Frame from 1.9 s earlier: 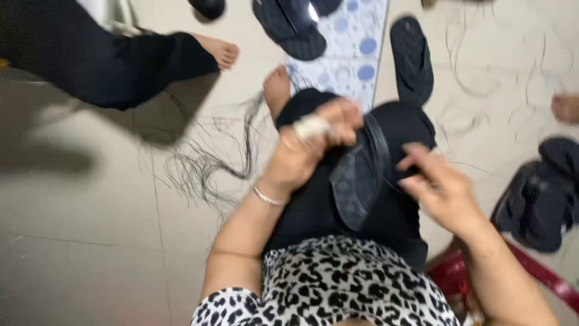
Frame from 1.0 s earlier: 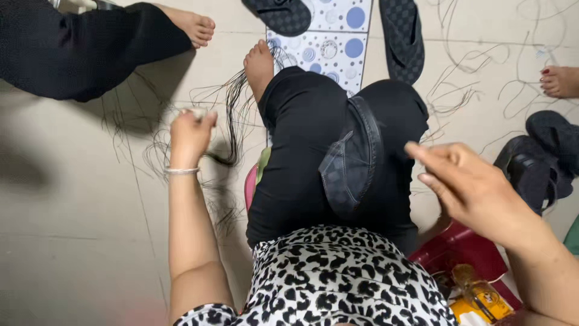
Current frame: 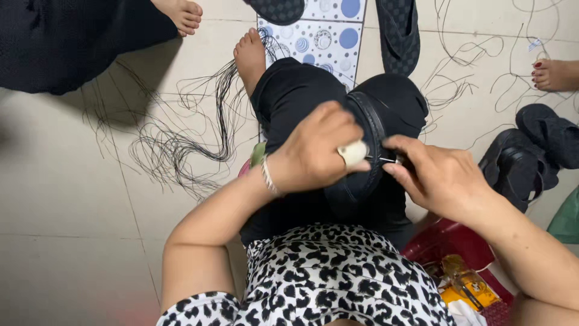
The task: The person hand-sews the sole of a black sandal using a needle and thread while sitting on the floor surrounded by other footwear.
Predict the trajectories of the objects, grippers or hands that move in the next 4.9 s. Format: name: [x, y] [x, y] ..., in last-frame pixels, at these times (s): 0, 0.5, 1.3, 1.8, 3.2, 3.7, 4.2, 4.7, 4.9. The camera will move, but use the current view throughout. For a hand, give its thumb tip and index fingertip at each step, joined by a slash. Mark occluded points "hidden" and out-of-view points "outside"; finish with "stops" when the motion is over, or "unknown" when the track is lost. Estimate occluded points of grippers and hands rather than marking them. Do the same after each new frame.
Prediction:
black checkered sandal: [360, 158] [369, 148] [368, 131] [368, 131] [358, 164] [370, 144] [371, 152] [369, 161] [360, 157]
sewing awl needle: [387, 160] hidden hidden hidden [414, 162] [386, 151] [409, 164] [433, 178] [443, 183]
black sewing thread: [355, 149] hidden hidden [347, 126] [376, 106] [383, 124] [391, 144] [399, 164] [402, 167]
left hand: [372, 170]/[352, 149] [358, 168]/[352, 178] [350, 160]/[351, 158] [306, 116]/[328, 105] [374, 147]/[391, 120] [371, 165]/[350, 162] [359, 159]/[352, 159] [372, 158]/[380, 125] [359, 135]/[367, 121]
right hand: [389, 170]/[393, 142] [399, 167]/[387, 144] [411, 162]/[409, 151] [402, 171]/[397, 147] [428, 181]/[397, 152] [390, 158]/[391, 139] [429, 166]/[406, 144] [432, 164]/[442, 190] [420, 189]/[418, 168]

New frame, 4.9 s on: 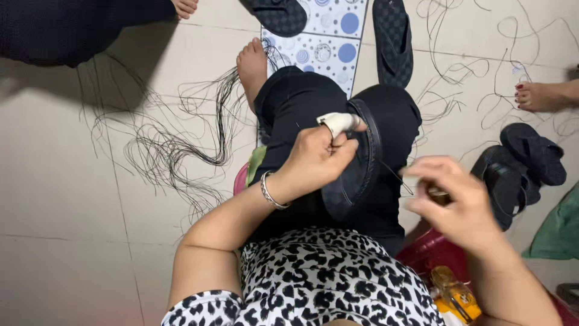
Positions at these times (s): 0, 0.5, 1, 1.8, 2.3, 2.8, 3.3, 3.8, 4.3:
sewing awl needle: [432, 192] [414, 179] hidden hidden [428, 158] [386, 158] [373, 155] stops
black sewing thread: [394, 176] [381, 170] [370, 155] [322, 110] [284, 137] [357, 157] [355, 156] [353, 154] [346, 167]
left hand: [355, 145]/[363, 132] [346, 126]/[348, 118] [351, 164]/[355, 150] [260, 35]/[290, 50] [200, 105]/[212, 107] [364, 169]/[352, 111] [360, 166]/[350, 140] [347, 174]/[353, 166] [327, 207]/[331, 202]
right hand: [411, 197]/[410, 177] [390, 178]/[389, 172] [409, 139]/[408, 143] [408, 147]/[400, 172] [417, 169]/[407, 133] [413, 176]/[384, 154] [378, 162]/[380, 142] stops

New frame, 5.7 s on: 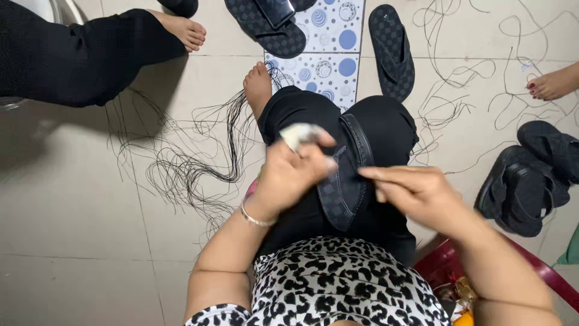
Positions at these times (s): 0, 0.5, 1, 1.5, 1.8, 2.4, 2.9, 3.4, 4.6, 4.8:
black checkered sandal: [347, 174] [347, 174] [347, 174] [347, 174] [347, 174] [349, 172] [345, 172] [350, 152] [345, 174] [345, 174]
sewing awl needle: hidden hidden hidden [402, 151] [377, 160] [364, 160] [369, 157] [369, 157] [375, 185] [382, 181]
black sewing thread: [348, 167] [427, 139] [311, 139] [291, 148] [299, 154] [321, 154] [344, 155] [354, 165] [355, 171] [427, 121]
left hand: [335, 163]/[331, 143] [317, 194]/[300, 189] [229, 70]/[259, 76] [205, 126]/[208, 136] [260, 128]/[244, 113] [356, 174]/[344, 146] [323, 152]/[334, 148] [369, 199]/[370, 191] [353, 176]/[353, 145] [319, 168]/[313, 166]
right hand: [377, 187]/[362, 175] [484, 119]/[500, 93] [404, 135]/[404, 177] [414, 167]/[395, 139] [404, 172]/[376, 155] [373, 166]/[373, 149] [377, 162]/[375, 151] [375, 164]/[373, 149] [365, 175]/[355, 168] [499, 94]/[495, 90]

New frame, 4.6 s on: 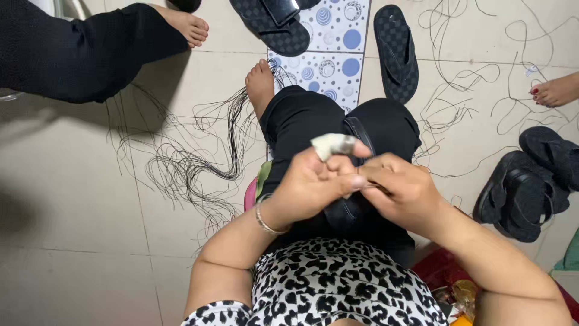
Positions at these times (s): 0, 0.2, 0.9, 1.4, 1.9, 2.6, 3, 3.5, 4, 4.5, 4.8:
black checkered sandal: [351, 186] [351, 186] [351, 186] [351, 186] [352, 164] [359, 158] [354, 170] [346, 169] stops
sewing awl needle: [378, 187] [385, 182] [413, 166] [435, 153] [382, 156] [374, 157] [446, 156] [424, 173] [427, 165] [430, 156] [432, 149]
black sewing thread: [359, 172] [432, 123] [313, 126] [292, 149] [354, 158] [386, 156] [404, 155] [364, 162] [408, 150] [315, 124] [380, 148]
left hand: [357, 178]/[358, 146] [322, 168]/[316, 166] [252, 56]/[280, 68] [206, 124]/[216, 137] [365, 170]/[346, 121] [362, 193]/[363, 184] [348, 149]/[353, 132] [340, 146]/[329, 153] [319, 189]/[298, 192] [245, 50]/[277, 62] [374, 166]/[371, 135]
right hand: [369, 176]/[359, 169] [506, 98]/[502, 93] [405, 137]/[403, 167] [425, 163]/[409, 126] [415, 172]/[382, 152] [383, 169]/[379, 147] [450, 172]/[421, 145] [395, 179]/[376, 176] [539, 77]/[540, 67] [398, 149]/[394, 175] [406, 143]/[399, 147]

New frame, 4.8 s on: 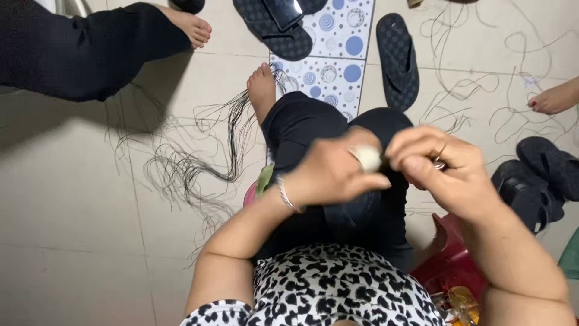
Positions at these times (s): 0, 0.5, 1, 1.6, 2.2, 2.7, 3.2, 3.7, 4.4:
black checkered sandal: [355, 199] [355, 199] [356, 166] [364, 173] [363, 181] [351, 179] [351, 179] [351, 179] [361, 180]
sewing awl needle: [436, 164] [385, 163] [378, 159] [375, 161] [378, 169] [380, 176] hidden hidden hidden
black sewing thread: [384, 159] [291, 153] hidden hidden [386, 161] [359, 160] [405, 148] [313, 130] [291, 153]
left hand: [377, 177]/[373, 145] [221, 126]/[204, 123] [374, 180]/[363, 130] [356, 186]/[364, 177] [368, 164]/[371, 129] [355, 164]/[352, 136] [317, 184]/[306, 187] [242, 67]/[272, 73] [189, 145]/[211, 161]
right hand: [410, 157]/[402, 160] [411, 175]/[382, 157] [414, 175]/[390, 159] [384, 169]/[379, 148] [411, 157]/[403, 160] [376, 178]/[365, 168] [515, 140]/[521, 99] [406, 130]/[402, 170] [381, 171]/[392, 127]

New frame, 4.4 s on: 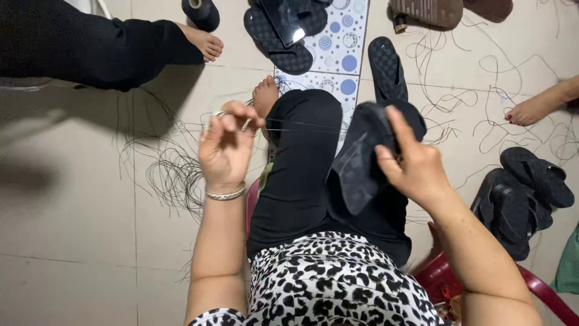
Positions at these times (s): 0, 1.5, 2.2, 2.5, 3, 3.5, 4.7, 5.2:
black checkered sandal: [364, 158] [371, 142] [369, 127] [367, 130] [371, 131] [383, 120] stops
sewing awl needle: hidden hidden [369, 145] [369, 151] [368, 166] [368, 180] [424, 167] [381, 157]
black sewing thread: [303, 129] hidden [357, 151] [353, 145] [376, 156] [353, 172] [383, 156] [291, 150]
left hand: [214, 118]/[233, 133] [376, 173]/[370, 112] [358, 174]/[354, 170] [353, 155]/[355, 139] [361, 153]/[363, 129] [355, 180]/[354, 159] [368, 165]/[364, 138] [239, 134]/[231, 132]
right hand: [381, 153]/[389, 111] [422, 175]/[386, 152] [385, 150]/[377, 137] [386, 158]/[380, 142] [392, 158]/[387, 166] [361, 173]/[359, 167] [401, 157]/[392, 166] [405, 172]/[384, 152]

